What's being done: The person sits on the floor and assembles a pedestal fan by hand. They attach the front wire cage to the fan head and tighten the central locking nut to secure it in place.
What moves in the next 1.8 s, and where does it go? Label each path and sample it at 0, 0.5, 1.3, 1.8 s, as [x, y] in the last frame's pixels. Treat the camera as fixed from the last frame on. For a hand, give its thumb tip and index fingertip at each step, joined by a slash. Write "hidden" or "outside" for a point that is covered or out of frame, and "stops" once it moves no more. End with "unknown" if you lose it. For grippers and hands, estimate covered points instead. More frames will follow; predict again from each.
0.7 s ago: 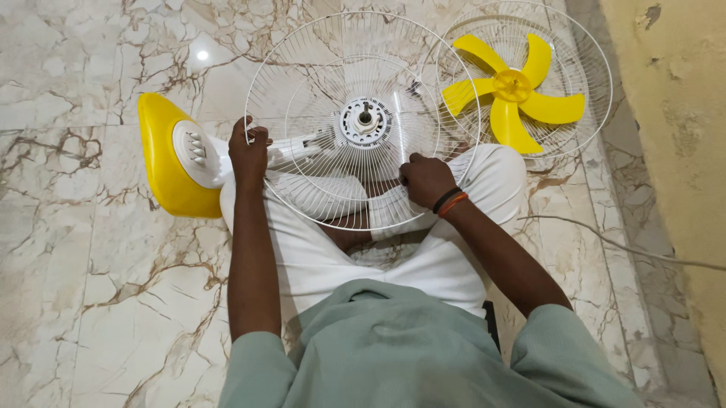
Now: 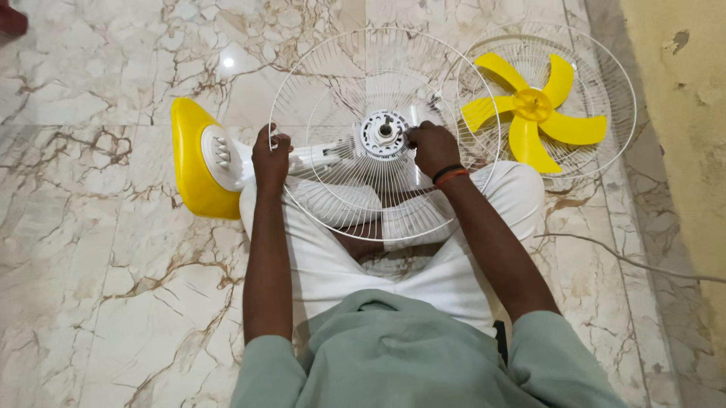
small gray cleaning cloth: [407, 138] [442, 150] [378, 188] [381, 199]
right hand: [417, 141]/[409, 142] [450, 159]/[445, 157] [384, 194]/[378, 192] [388, 205]/[386, 207]

